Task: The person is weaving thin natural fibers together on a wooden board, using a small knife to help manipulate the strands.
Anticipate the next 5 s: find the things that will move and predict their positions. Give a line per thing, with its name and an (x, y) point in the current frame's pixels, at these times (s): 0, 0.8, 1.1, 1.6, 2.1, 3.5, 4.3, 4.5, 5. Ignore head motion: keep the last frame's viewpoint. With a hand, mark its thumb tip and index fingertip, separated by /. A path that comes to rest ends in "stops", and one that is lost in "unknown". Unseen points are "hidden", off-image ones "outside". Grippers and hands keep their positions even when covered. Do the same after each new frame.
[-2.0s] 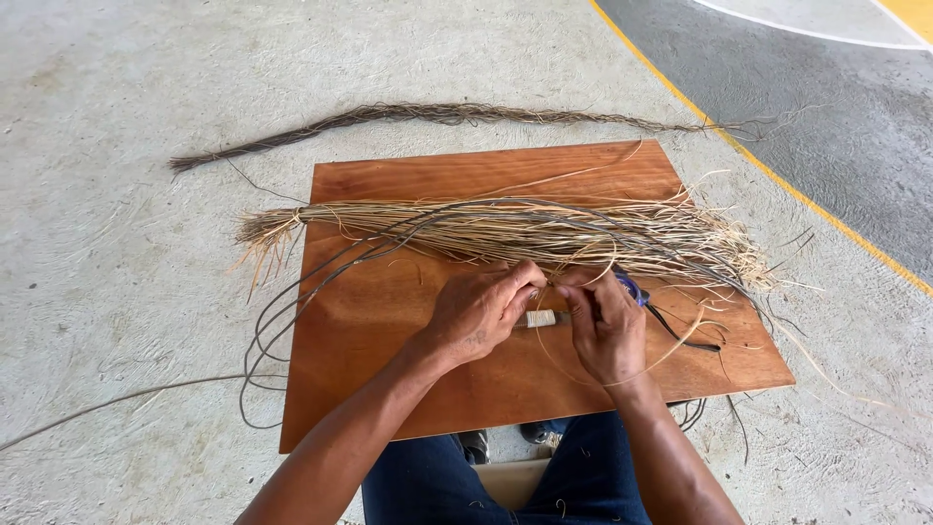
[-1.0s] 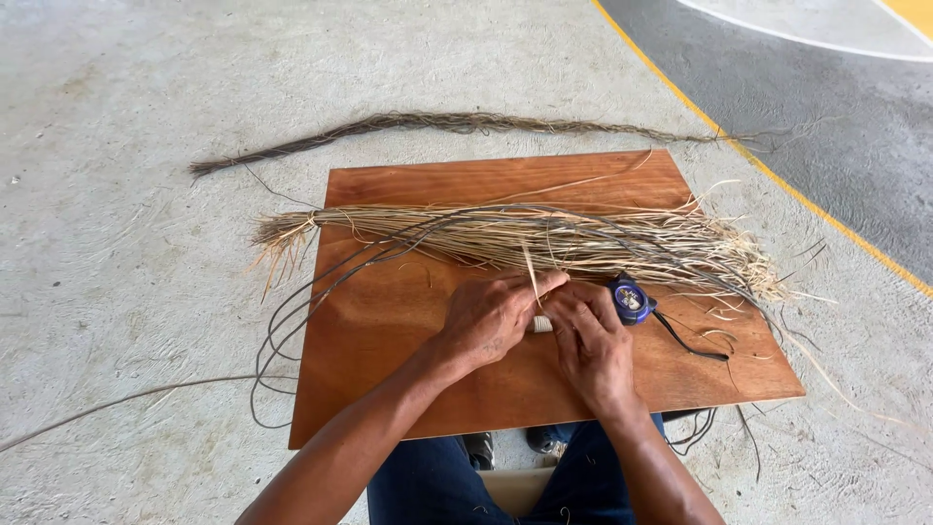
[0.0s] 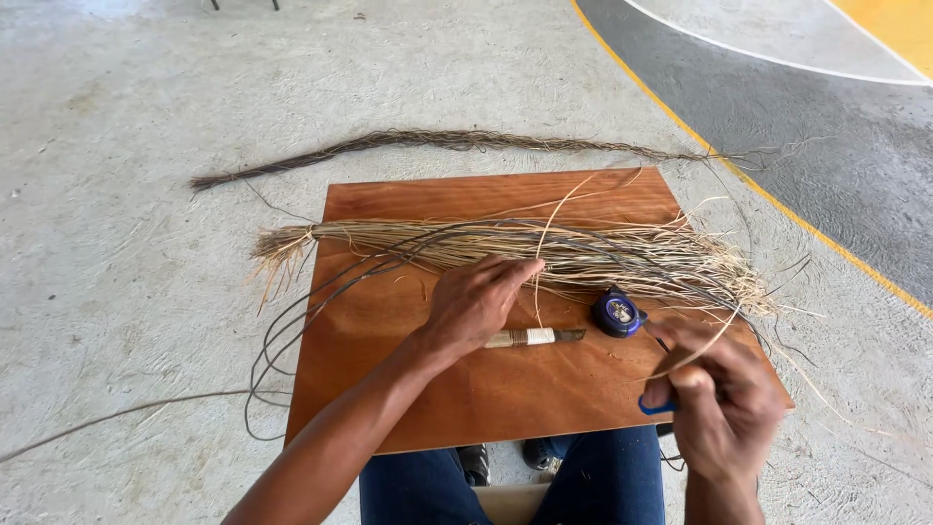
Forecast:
small woven fiber band: (536, 273) (530, 311) (521, 317) (530, 326) (531, 326) (497, 330) (512, 323) (521, 323) (529, 327)
long light fiber strand: (700, 350) (563, 412) (551, 453) (549, 458) (570, 437) (504, 437) (487, 425) (517, 439) (535, 447)
blue-handled small knife: (656, 404) (584, 332) (584, 336) (581, 342) (575, 340) hidden (564, 355) (575, 353) (579, 348)
left hand: (522, 282)/(540, 260) (524, 324)/(524, 299) (507, 328)/(491, 319) (515, 332)/(509, 331) (515, 332)/(509, 331) (486, 332)/(458, 340) (499, 330)/(478, 315) (509, 333)/(500, 316) (511, 334)/(510, 330)
right hand: (687, 363)/(670, 342) (551, 317)/(551, 306) (550, 325)/(551, 314) (546, 332)/(548, 322) (540, 335)/(548, 320) (538, 361)/(510, 332) (536, 342)/(526, 315) (543, 336)/(550, 307) (547, 336)/(552, 318)

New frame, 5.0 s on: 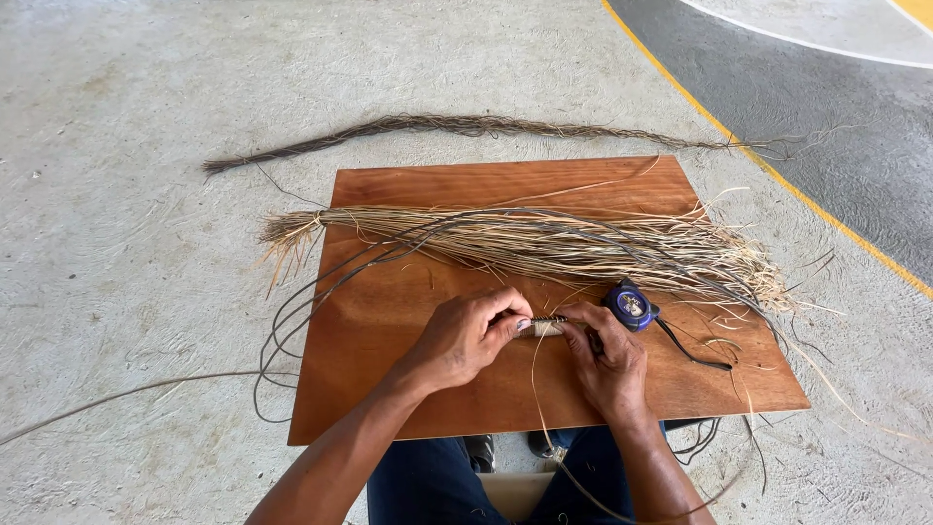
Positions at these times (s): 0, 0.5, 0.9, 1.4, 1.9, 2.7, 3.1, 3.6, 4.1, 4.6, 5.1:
small woven fiber band: (544, 319) (544, 320) (532, 323) (534, 325) (541, 319) (547, 303) (531, 285) (516, 263) (513, 270) (556, 306) (547, 302)
long light fiber strand: (547, 437) (556, 443) (515, 446) (533, 441) (526, 442) (595, 236) (563, 223) (524, 199) (555, 300) (581, 381) (592, 448)
blue-handled small knife: (593, 341) (594, 341) (582, 352) (593, 345) (592, 343) (602, 312) (594, 291) hidden hidden hidden (594, 352)
left hand: (526, 325)/(525, 321) (529, 332)/(521, 323) (526, 346)/(524, 318) (517, 336)/(518, 325) (518, 330)/(517, 324) (516, 320)/(534, 308) (502, 303)/(534, 271) (493, 286)/(521, 249) (490, 281)/(520, 255) (511, 319)/(553, 302) (510, 319)/(541, 291)
right hand: (562, 328)/(568, 310) (556, 335)/(561, 313) (545, 334)/(552, 329) (554, 336)/(553, 321) (556, 330)/(555, 317) (571, 293)/(570, 289) (552, 281)/(556, 264) (617, 356)/(606, 359) unknown

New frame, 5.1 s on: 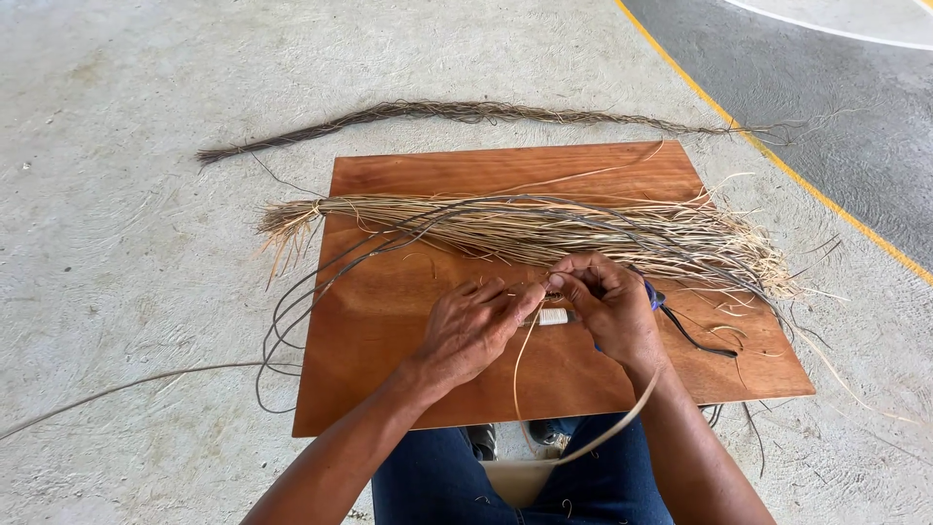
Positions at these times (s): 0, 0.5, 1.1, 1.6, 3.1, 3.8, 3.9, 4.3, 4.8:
small woven fiber band: (551, 295) (541, 292) (542, 291) (531, 284) (547, 272) (536, 267) (535, 274) (545, 291) (554, 280)
long light fiber strand: (598, 440) (570, 367) (606, 419) (551, 242) (573, 392) (594, 426) (614, 457) (571, 232) (616, 149)
blue-handled small knife: (599, 344) hidden hidden hidden (569, 356) hidden hidden hidden (585, 265)
left hand: (513, 312)/(544, 283) (516, 307)/(533, 285) (521, 309)/(527, 295) (503, 300)/(536, 272) (518, 292)/(538, 261) (518, 284)/(518, 273) (518, 289)/(519, 275) (519, 309)/(527, 304) (518, 300)/(545, 281)
right hand: (558, 281)/(555, 273) (555, 286)/(550, 280) (554, 284)/(558, 281) (552, 287)/(548, 275) (548, 280)/(545, 294) (541, 317)/(548, 288) (535, 312)/(536, 289) (553, 286)/(552, 281) (549, 260)/(549, 253)

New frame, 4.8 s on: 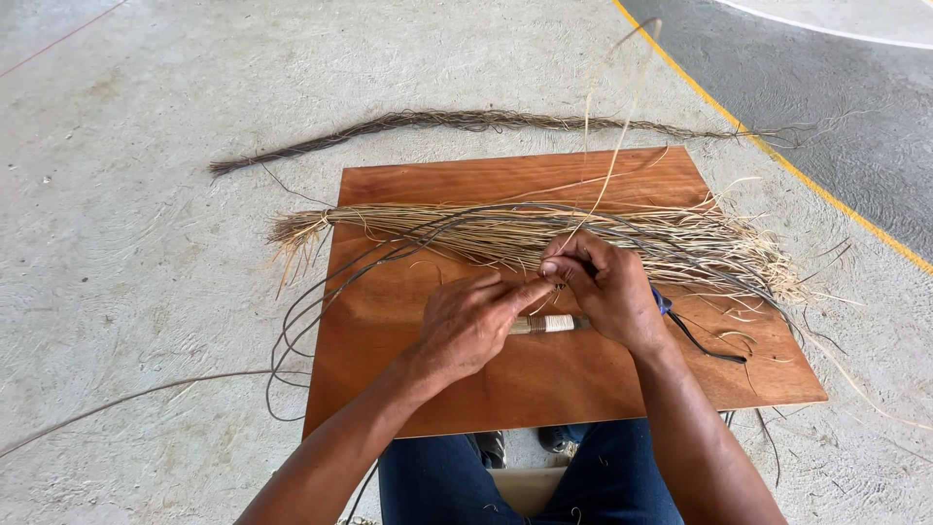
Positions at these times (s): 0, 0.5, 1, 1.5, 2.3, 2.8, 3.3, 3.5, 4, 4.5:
small woven fiber band: (555, 284) (558, 268) (550, 278) (555, 282) (550, 284) (539, 276) (550, 289) (552, 285) (543, 279) (536, 270)
long light fiber strand: (615, 153) (528, 192) (536, 369) (617, 371) (623, 349) (605, 329) (606, 306) (527, 262) (513, 262) (686, 334)
blue-handled small knife: (586, 268) (682, 346) (864, 493) (610, 330) (602, 277) (593, 271) (584, 266) (580, 264) (608, 322) (652, 416)
left hand: (520, 304)/(547, 286) (529, 292)/(552, 259) (517, 291)/(553, 267) (525, 301)/(541, 275) (532, 306)/(536, 278) (525, 289)/(528, 275) (525, 297)/(537, 290) (525, 297)/(552, 276) (523, 294)/(542, 264) (517, 276)/(528, 256)
right hand: (550, 265)/(550, 257) (547, 294)/(551, 278) (776, 384)/(758, 394) (570, 264)/(565, 258) (562, 273)/(559, 276) (558, 292)/(566, 272) (555, 266)/(556, 268) (544, 268)/(545, 262) (549, 310)/(546, 297) (677, 381)/(671, 376)

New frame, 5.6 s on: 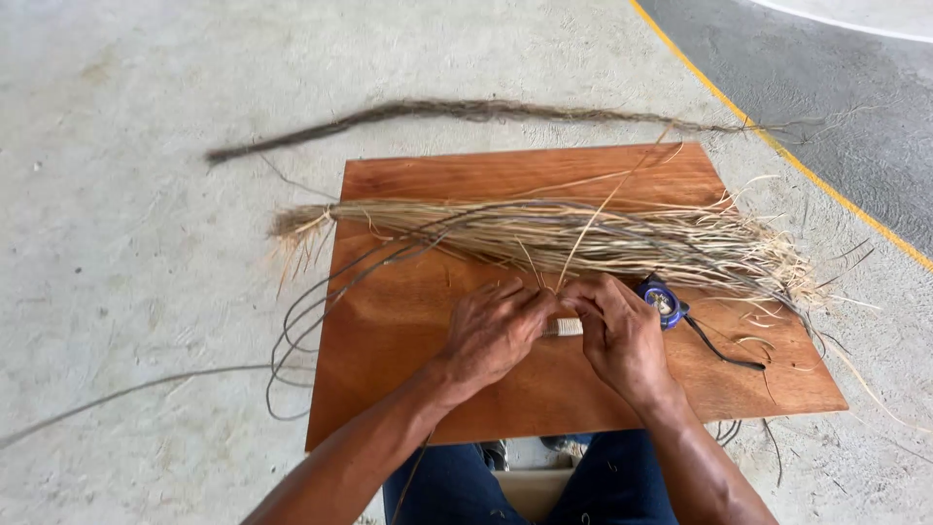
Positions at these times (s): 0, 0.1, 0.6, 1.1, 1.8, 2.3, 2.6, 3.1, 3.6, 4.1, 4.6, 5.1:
small woven fiber band: (558, 300) (560, 301) (545, 283) (552, 278) (556, 285) (561, 303) (563, 301) (561, 300) (557, 293) (562, 306) (556, 305) (556, 298)
long light fiber strand: (590, 223) (596, 224) (503, 227) (499, 219) (546, 361) (640, 361) (641, 396) (643, 373) (598, 315) (613, 337) (563, 248) (599, 239)
blue-handled small knife: hidden hidden hidden hidden outside (616, 357) (610, 355) (605, 299) hidden hidden hidden (596, 273)
left hand: (543, 315)/(548, 303) (546, 319)/(552, 308) (529, 297)/(546, 275) (529, 295)/(547, 265) (527, 296)/(555, 279) (540, 317)/(544, 299) (539, 315)/(539, 307) (543, 319)/(546, 304) (537, 309)/(539, 296) (547, 326)/(550, 316) (537, 309)/(543, 298) (541, 309)/(548, 298)
right hand: (578, 298)/(573, 291) (577, 286)/(574, 280) (567, 289)/(572, 271) (555, 313)/(554, 298) (712, 389)/(694, 360) (571, 286)/(565, 282) (571, 284)/(567, 288) (564, 293)/(563, 296) (603, 291)/(604, 276) (568, 302)/(571, 293) (567, 308)/(568, 302) (570, 269)/(562, 262)

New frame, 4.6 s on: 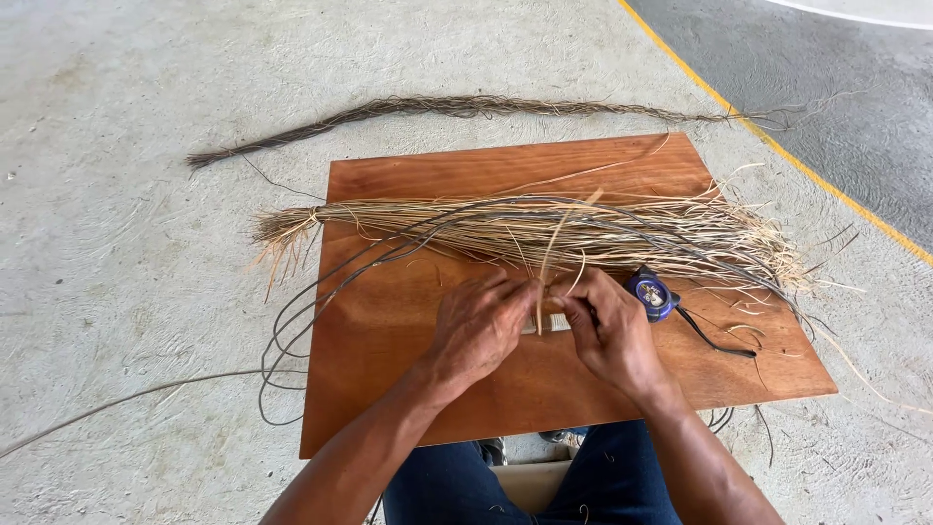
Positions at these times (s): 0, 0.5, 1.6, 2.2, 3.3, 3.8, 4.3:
small woven fiber band: (548, 298) (548, 291) (514, 251) (553, 272) (555, 306) (511, 307) (527, 307)
long light fiber strand: (554, 241) (589, 231) (636, 342) (567, 487) (593, 487) (539, 475) (607, 429)
blue-handled small knife: hidden (586, 265) hidden (597, 357) (605, 320) (611, 334) hidden
left hand: (529, 302)/(536, 291) (534, 302)/(540, 291) (503, 261)/(506, 235) (528, 290)/(537, 263) (547, 319)/(548, 268) (484, 335)/(479, 323) (460, 304)/(483, 288)
right hand: (559, 300)/(559, 293) (561, 262)/(553, 255) (652, 411)/(646, 404) (566, 283)/(565, 269) (562, 312)/(558, 296) (573, 318)/(570, 305) (568, 330)/(552, 307)

